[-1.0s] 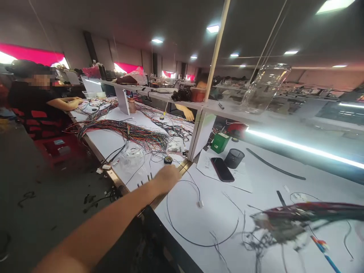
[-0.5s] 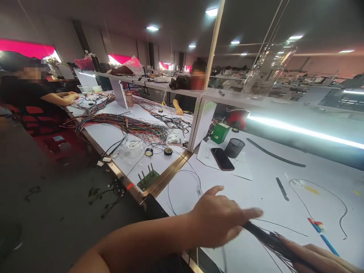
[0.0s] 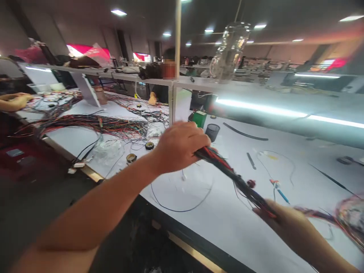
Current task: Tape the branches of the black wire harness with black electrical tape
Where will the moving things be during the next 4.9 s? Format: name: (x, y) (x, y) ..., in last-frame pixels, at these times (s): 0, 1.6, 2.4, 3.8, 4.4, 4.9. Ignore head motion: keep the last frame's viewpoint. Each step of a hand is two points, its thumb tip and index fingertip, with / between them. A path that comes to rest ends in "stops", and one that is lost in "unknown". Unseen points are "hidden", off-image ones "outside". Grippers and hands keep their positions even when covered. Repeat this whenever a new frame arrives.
multicolored wire harness: (239, 182) (217, 207) (222, 209) (221, 208) (234, 208) (233, 208)
flat dark gray strip: (251, 160) (240, 178) (202, 203) (231, 158) stops
left hand: (213, 152)/(205, 152) (179, 198)/(187, 189) (183, 202)/(188, 197) (203, 195)/(200, 198) (206, 198)/(208, 198) (211, 204)/(213, 207)
right hand: (263, 209)/(257, 200) (242, 184)/(238, 180) (212, 205)/(205, 202) (201, 200)/(199, 194) (206, 197)/(208, 197) (209, 197)/(208, 197)

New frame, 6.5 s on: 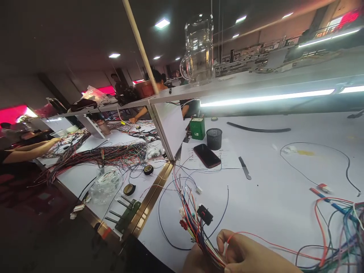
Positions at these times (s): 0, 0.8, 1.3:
multicolored wire harness: (219, 259) outside (241, 260)
right hand: outside/(226, 260) (232, 227)/(226, 218) (228, 269)/(213, 221)

